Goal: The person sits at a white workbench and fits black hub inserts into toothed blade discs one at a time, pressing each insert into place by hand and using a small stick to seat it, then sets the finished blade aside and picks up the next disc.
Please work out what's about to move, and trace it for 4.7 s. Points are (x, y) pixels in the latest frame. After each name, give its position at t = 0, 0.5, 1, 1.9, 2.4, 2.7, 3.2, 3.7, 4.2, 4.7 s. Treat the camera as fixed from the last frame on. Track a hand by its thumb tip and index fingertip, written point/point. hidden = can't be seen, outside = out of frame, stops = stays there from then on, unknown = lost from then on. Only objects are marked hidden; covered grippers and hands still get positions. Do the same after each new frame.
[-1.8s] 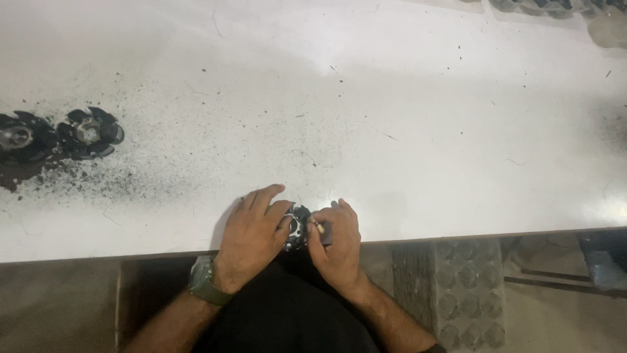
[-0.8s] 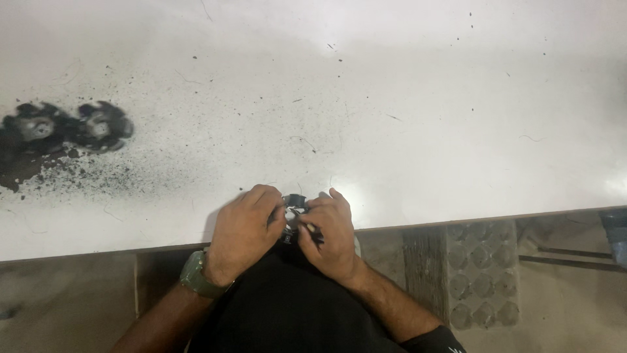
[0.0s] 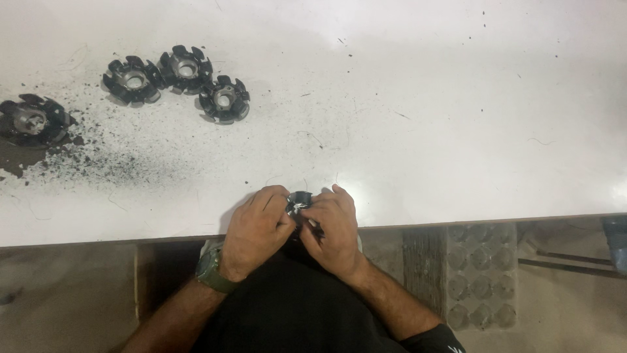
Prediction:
black toothed disc with metal hub: (298, 213) (464, 155) outside stops
black toothed disc with metal hub: (224, 99) (224, 99) (226, 96) (303, 216) (309, 212) (311, 211) (307, 209) stops
small stick tool with pale handle: (312, 224) (473, 171) (409, 178) (333, 212) (333, 204) (337, 208) (331, 220) (332, 218) (331, 223) (330, 216)
left hand: (283, 209)/(285, 202) (184, 181)/(170, 166) (240, 126)/(232, 51) (317, 239)/(304, 204) (308, 214)/(303, 209) (312, 213)/(307, 203) (306, 211)/(305, 202) (308, 207)/(303, 206) (306, 208)/(301, 206) (304, 206)/(297, 193)
right hand: (300, 219)/(303, 211) (464, 175)/(474, 172) (405, 181)/(414, 175) (326, 213)/(332, 204) (325, 204)/(331, 195) (327, 210)/(334, 198) (322, 218)/(325, 209) (324, 216)/(327, 208) (322, 219)/(324, 211) (324, 210)/(327, 206)

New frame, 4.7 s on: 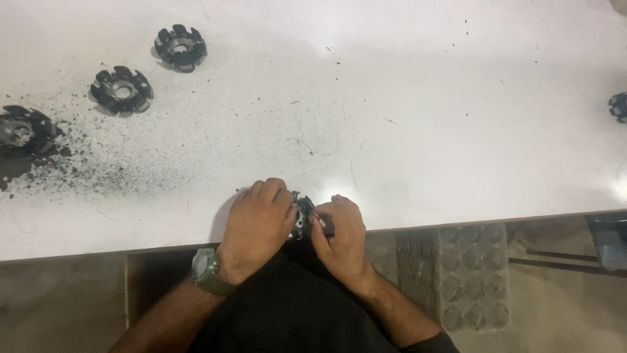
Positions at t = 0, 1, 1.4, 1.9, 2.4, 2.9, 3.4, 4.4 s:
black toothed disc with metal hub: (294, 216) (297, 218) (295, 219) (296, 217) (301, 229) (301, 226) (300, 225) (609, 103)
small stick tool with pale handle: (320, 222) (329, 221) (330, 219) (331, 216) (331, 236) (324, 236) (316, 236) (420, 178)
left hand: (294, 213)/(287, 200) (296, 207)/(291, 199) (297, 209)/(295, 199) (290, 213)/(294, 201) (294, 219)/(296, 209) (292, 226)/(289, 215) (296, 231)/(288, 221) (208, 83)/(210, 18)
right hand: (314, 216)/(317, 213) (320, 218)/(323, 213) (321, 216)/(324, 212) (321, 214)/(324, 209) (318, 228)/(323, 221) (312, 229)/(316, 222) (304, 231)/(308, 224) (418, 180)/(425, 176)

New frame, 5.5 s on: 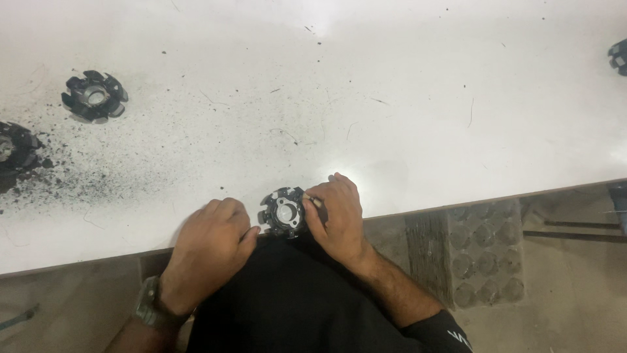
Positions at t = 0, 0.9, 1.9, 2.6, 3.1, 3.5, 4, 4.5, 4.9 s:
small stick tool with pale handle: (315, 202) (311, 226) (306, 223) (301, 221) (302, 222) (305, 214) (300, 209) (296, 224) (298, 225)
left hand: (262, 228)/(254, 221) (282, 216)/(280, 204) (280, 211)/(277, 208) (276, 212)/(273, 211) (276, 214)/(270, 208) (274, 207)/(272, 193) (274, 221)/(275, 204) (265, 209)/(264, 200) (264, 210)/(262, 201)
right hand: (306, 201)/(309, 195) (300, 220)/(302, 212) (296, 219)/(296, 211) (293, 218)/(290, 212) (297, 219)/(294, 214) (298, 211)/(299, 204) (293, 209)/(294, 202) (286, 222)/(286, 214) (286, 220)/(288, 213)

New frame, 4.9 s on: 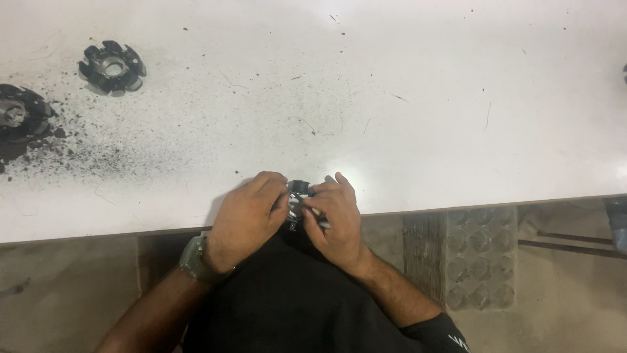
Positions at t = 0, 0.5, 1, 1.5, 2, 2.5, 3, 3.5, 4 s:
black toothed disc with metal hub: (297, 205) (296, 205) (294, 203) outside outside outside outside outside hidden
black toothed disc with metal hub: (113, 68) (113, 68) (113, 68) (113, 68) (169, 112) (289, 177) (286, 198) (284, 203) (283, 204)
small stick tool with pale handle: (317, 215) (317, 213) (401, 185) (481, 158) (424, 154) (335, 173) (313, 185) (307, 208) (307, 208)
left hand: (285, 197)/(283, 188) (282, 200)/(282, 188) (280, 205)/(278, 198) (124, 164)/(85, 137) (178, 135)/(145, 52) (292, 205)/(280, 152) (300, 219)/(282, 172) (282, 204)/(278, 187) (279, 204)/(279, 187)
right hand: (305, 209)/(308, 202) (306, 208)/(307, 200) (304, 208)/(304, 201) (475, 162)/(483, 160) (426, 160)/(433, 156) (332, 177)/(337, 171) (306, 184)/(311, 177) (298, 204)/(306, 195) (297, 205)/(305, 197)

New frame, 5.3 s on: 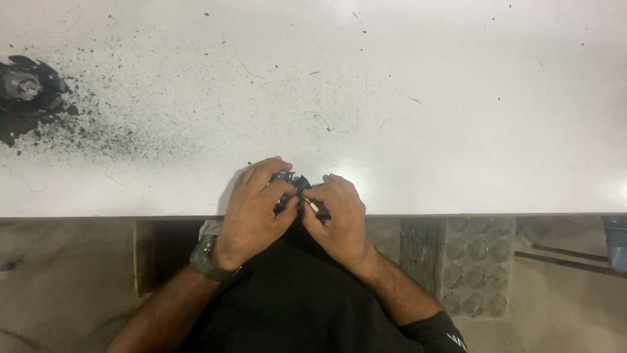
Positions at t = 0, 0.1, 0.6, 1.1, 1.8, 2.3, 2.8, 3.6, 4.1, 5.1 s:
black toothed disc with metal hub: (290, 194) (289, 195) (284, 192) (281, 193) (284, 199) (291, 204) (286, 204) (281, 203) (445, 158) hidden
black toothed disc with metal hub: (26, 85) (26, 85) (26, 85) (26, 85) (26, 85) (26, 85) (26, 85) (26, 85) (102, 118) (234, 174)
small stick tool with pale handle: (312, 205) (311, 205) (308, 205) (303, 206) (317, 200) (313, 212) (308, 211) (403, 185) (459, 170) (386, 177)
left hand: (293, 200)/(291, 193) (293, 196)/(289, 189) (285, 190)/(281, 186) (283, 193)/(279, 192) (277, 189)/(277, 178) (281, 189)/(279, 181) (270, 197)/(271, 187) (267, 200)/(266, 188) (142, 193)/(138, 193) (249, 202)/(244, 125)
right hand: (304, 203)/(308, 193) (305, 203)/(307, 193) (301, 202)/(304, 194) (299, 203)/(297, 195) (309, 195)/(312, 188) (302, 208)/(306, 199) (296, 208)/(298, 199) (284, 208)/(286, 199) (451, 174)/(459, 169) (386, 182)/(391, 174)

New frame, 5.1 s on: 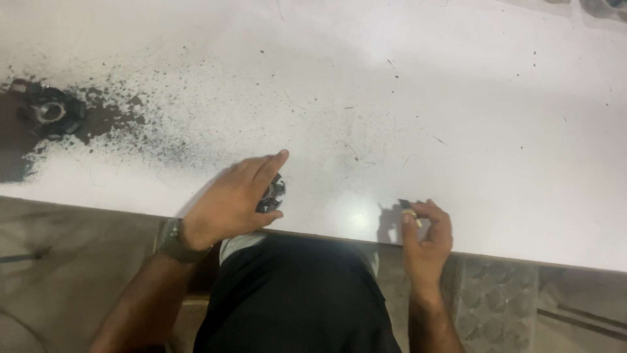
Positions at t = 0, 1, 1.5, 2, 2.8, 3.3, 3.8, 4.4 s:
black toothed disc with metal hub: (266, 193) (332, 217) (334, 216) (333, 215) (327, 215) (329, 218) (331, 220) (333, 223)
small stick tool with pale handle: (409, 212) (364, 225) (357, 232) (352, 230) (345, 230) (354, 226) (357, 224) (350, 231)
left hand: (280, 219)/(287, 151) (311, 238)/(310, 222) (333, 219)/(333, 207) (335, 221)/(334, 214) (327, 215)/(325, 209) (327, 214)/(323, 202) (327, 212)/(330, 202) (328, 213)/(330, 202)
right hand: (409, 216)/(415, 209) (357, 219)/(362, 215) (349, 227)/(355, 219) (346, 227)/(349, 219) (341, 228)/(344, 220) (348, 221)/(353, 216) (349, 222)/(354, 215) (341, 229)/(347, 219)

